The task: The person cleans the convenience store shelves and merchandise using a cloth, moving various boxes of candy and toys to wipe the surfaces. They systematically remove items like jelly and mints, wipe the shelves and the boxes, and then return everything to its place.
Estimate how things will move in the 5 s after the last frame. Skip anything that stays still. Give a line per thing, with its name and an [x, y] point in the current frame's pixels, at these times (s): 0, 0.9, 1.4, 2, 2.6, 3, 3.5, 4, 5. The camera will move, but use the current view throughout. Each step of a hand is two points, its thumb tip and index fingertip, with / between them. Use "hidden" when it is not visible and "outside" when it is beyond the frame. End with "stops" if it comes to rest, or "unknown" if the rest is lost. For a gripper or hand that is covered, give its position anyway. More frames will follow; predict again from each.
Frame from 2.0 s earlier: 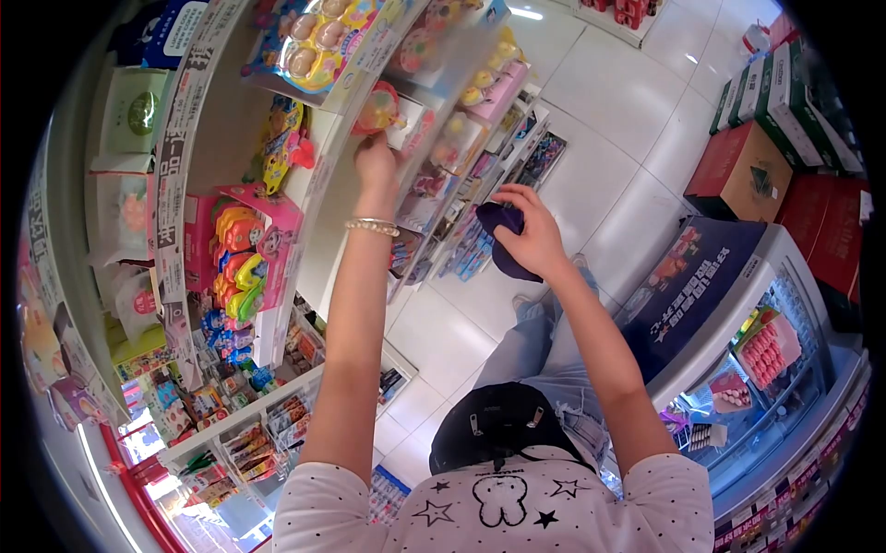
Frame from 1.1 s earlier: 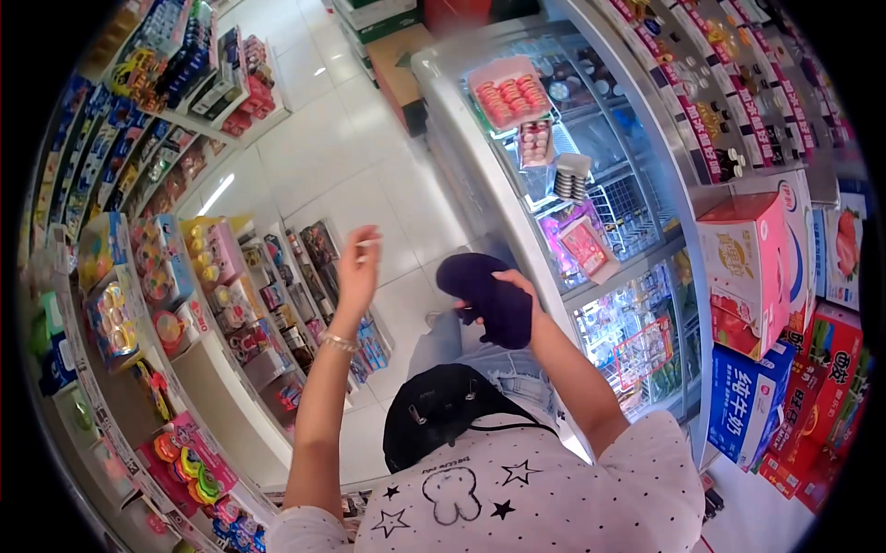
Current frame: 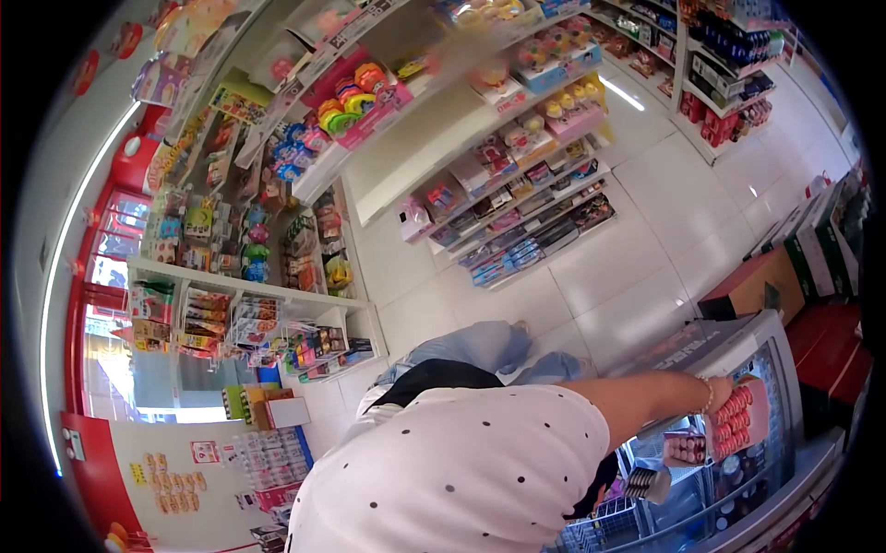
dark purple cloth: [599, 484] [579, 474] [565, 485] [592, 516] [606, 419] [520, 302] [468, 266] [487, 262] [663, 170]
pink candy display box: [684, 448] [684, 448] [684, 448] [698, 451] [676, 362] [534, 210] [466, 184] [475, 173] [572, 131]
pink candy blister packs: [687, 448] [687, 448] [687, 448] [702, 448] [676, 360] [537, 207] [457, 189] [434, 181] [377, 137]
left hand: [717, 403]/[723, 382] [711, 412]/[717, 411] [691, 433]/[703, 416] [686, 442]/[715, 431] [648, 361]/[705, 309] [515, 223]/[505, 152] [452, 199]/[418, 144] [451, 197]/[429, 159] [390, 144]/[377, 120]
right hand: [618, 474]/[608, 447] [604, 478]/[593, 450] [583, 491]/[580, 465] [603, 519]/[616, 498] [649, 396]/[654, 372] [551, 262]/[559, 244] [488, 223]/[504, 210] [506, 215]/[521, 206] [620, 154]/[617, 105]

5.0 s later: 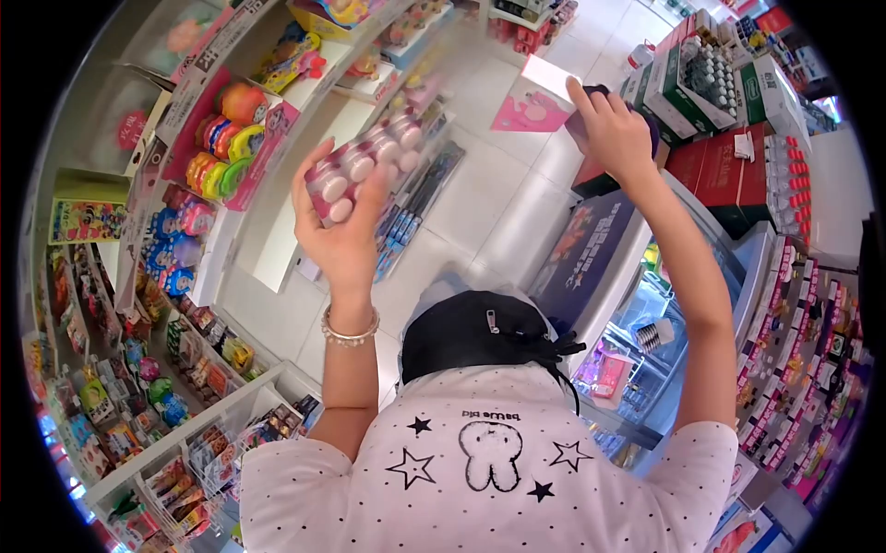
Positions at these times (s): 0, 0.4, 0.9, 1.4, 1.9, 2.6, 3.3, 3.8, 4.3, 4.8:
dark purple cloth: [630, 124] [555, 171] [573, 233] [577, 227] [555, 163] [633, 202] [651, 194] [606, 275] [578, 273] [622, 286]
pink candy display box: [537, 104] [509, 104] [494, 215] [493, 219] [472, 178] [491, 254] [544, 238] [432, 211] [519, 158] [572, 215]
pink candy blister packs: [364, 166] [418, 184] [476, 288] [495, 288] [487, 248] [578, 319] [541, 316] [347, 303] [495, 216] [460, 172]
left hand: [381, 170]/[336, 145] [430, 202]/[396, 144] [458, 290]/[457, 267] [463, 285]/[475, 261] [491, 253]/[500, 226] [470, 244]/[448, 178] [527, 265]/[545, 222] [351, 171]/[447, 134] [468, 238]/[492, 193] [466, 208]/[458, 161]
right hand: [578, 114]/[581, 77] [545, 126]/[544, 139] [534, 214]/[516, 206] [547, 222]/[529, 191] [542, 221]/[520, 201] [631, 186]/[633, 161] [648, 187]/[633, 151] [612, 308]/[587, 260] [593, 201]/[529, 197] [595, 281]/[600, 190]

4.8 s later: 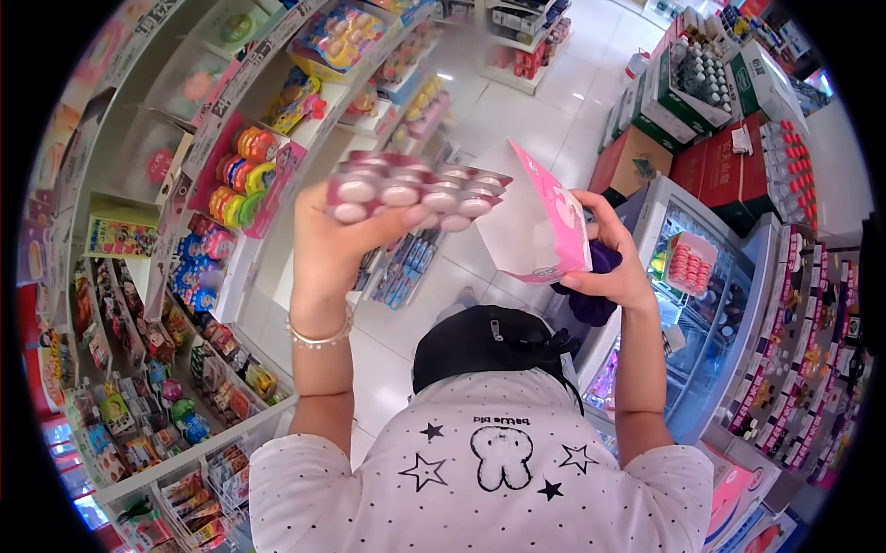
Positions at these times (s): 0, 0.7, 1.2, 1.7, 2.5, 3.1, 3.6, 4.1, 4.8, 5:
dark purple cloth: [592, 283] [540, 277] [594, 254] [582, 201] [517, 259] [455, 233] [477, 250] [563, 277] [564, 299] [566, 300]
pink candy display box: [537, 221] [503, 194] [477, 198] [480, 257] [444, 207] [393, 188] [392, 217] [336, 193] [336, 150] [339, 151]
pink candy blister packs: [413, 191] [458, 149] [433, 170] hidden hidden hidden hidden hidden [333, 143] [336, 144]
left hand: [421, 220]/[416, 183] [485, 166]/[438, 125] [480, 193]/[470, 157] [463, 263]/[481, 163] [405, 185]/[435, 140] [353, 184]/[382, 158] [363, 207]/[381, 198] [328, 170]/[332, 177] [353, 131]/[330, 151] [356, 136]/[337, 144]
right hand: [564, 281]/[565, 196] [501, 267]/[547, 185] [558, 255]/[591, 221] [565, 192]/[561, 159] [516, 187]/[486, 193] [465, 264]/[451, 231] [477, 263]/[468, 234] [567, 260]/[568, 250] [571, 286]/[573, 276] [572, 287]/[575, 278]

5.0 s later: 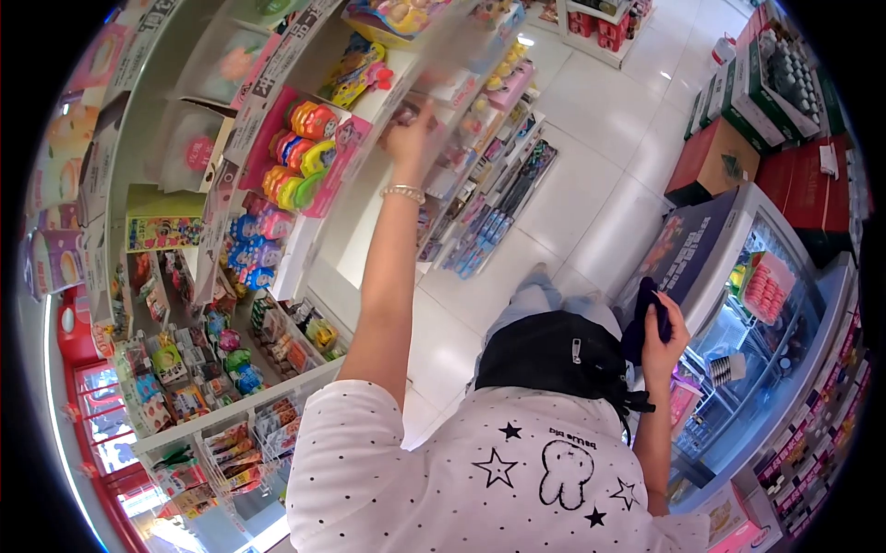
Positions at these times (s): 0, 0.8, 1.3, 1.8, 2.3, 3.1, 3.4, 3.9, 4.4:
dark purple cloth: [644, 319] [644, 322] [667, 339] [664, 346] [661, 344] [691, 431] [669, 464] [702, 434] [749, 420]
pink candy blister packs: [407, 115] [415, 127] [408, 125] [406, 126] [411, 128] stops
blue box of candy blister packs: [727, 369] [727, 369] [727, 369] [727, 369] [727, 369] [727, 369] [724, 371] [728, 362] [735, 336]
left hand: [429, 107]/[409, 114] [410, 114]/[406, 110] [406, 116]/[397, 114] [393, 125]/[375, 128] [401, 119]/[387, 116] [681, 295]/[696, 273] [716, 385]/[750, 368] [733, 379]/[749, 365] [760, 342]/[754, 327]
right hand: [652, 307]/[657, 297] [653, 314]/[658, 303] [685, 324]/[680, 321] [684, 333]/[680, 331] [680, 331]/[678, 327] [713, 433]/[716, 404] [678, 466]/[686, 448] [717, 417]/[718, 414] [759, 413]/[761, 414]

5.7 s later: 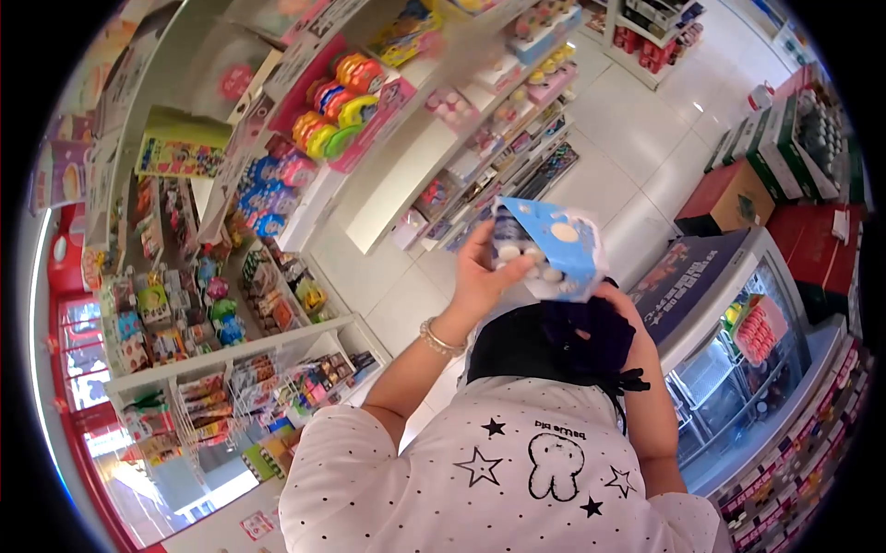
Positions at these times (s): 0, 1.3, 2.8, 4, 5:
dark purple cloth: [587, 336] [621, 341] [628, 346] [493, 142] [655, 437]
blue box of candy blister packs: [545, 250] [432, 138] [428, 132] [431, 135] [424, 132]
left hand: [526, 259]/[514, 222] [440, 128]/[419, 111] [413, 125]/[404, 118] [421, 125]/[413, 117] [689, 310]/[695, 307]
right hand: [593, 283]/[574, 284] [634, 302]/[618, 311] [642, 309]/[625, 318] [467, 122]/[469, 116] [675, 438]/[672, 409]

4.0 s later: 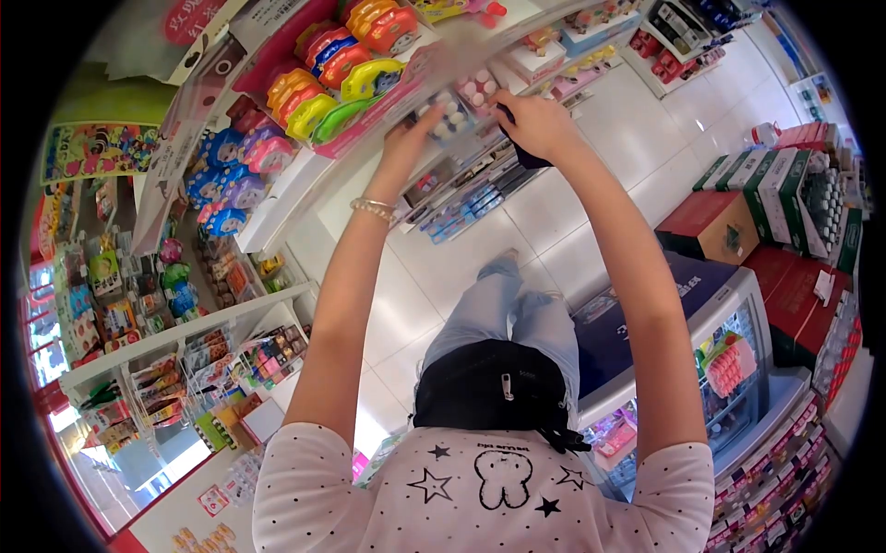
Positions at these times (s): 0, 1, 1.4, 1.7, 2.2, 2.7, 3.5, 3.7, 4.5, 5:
dark purple cloth: [523, 142] [630, 466] [569, 493] [593, 495] [581, 474] [633, 474] [725, 420] [661, 421] [663, 352] [660, 320]
white box with pink toy phone candy: [616, 438] [616, 438] [616, 438] [616, 438] [614, 439] [656, 424] [682, 352] [675, 326] [680, 444] [709, 410]
left hand: [443, 106]/[428, 91] [686, 361]/[692, 358] [629, 439]/[629, 427] [684, 430]/[705, 412] [632, 431]/[637, 424] [667, 412]/[681, 398] [688, 401]/[678, 331] [656, 383]/[648, 325] [631, 505]/[674, 413] [634, 521]/[657, 397]
right hand: [497, 112]/[498, 104] [647, 467]/[648, 441] [584, 496]/[580, 484] [607, 500]/[607, 489] [606, 462]/[586, 465] [655, 457]/[641, 464] [720, 412]/[746, 412] [645, 414]/[673, 419] [753, 359]/[738, 318] [733, 349]/[715, 315]

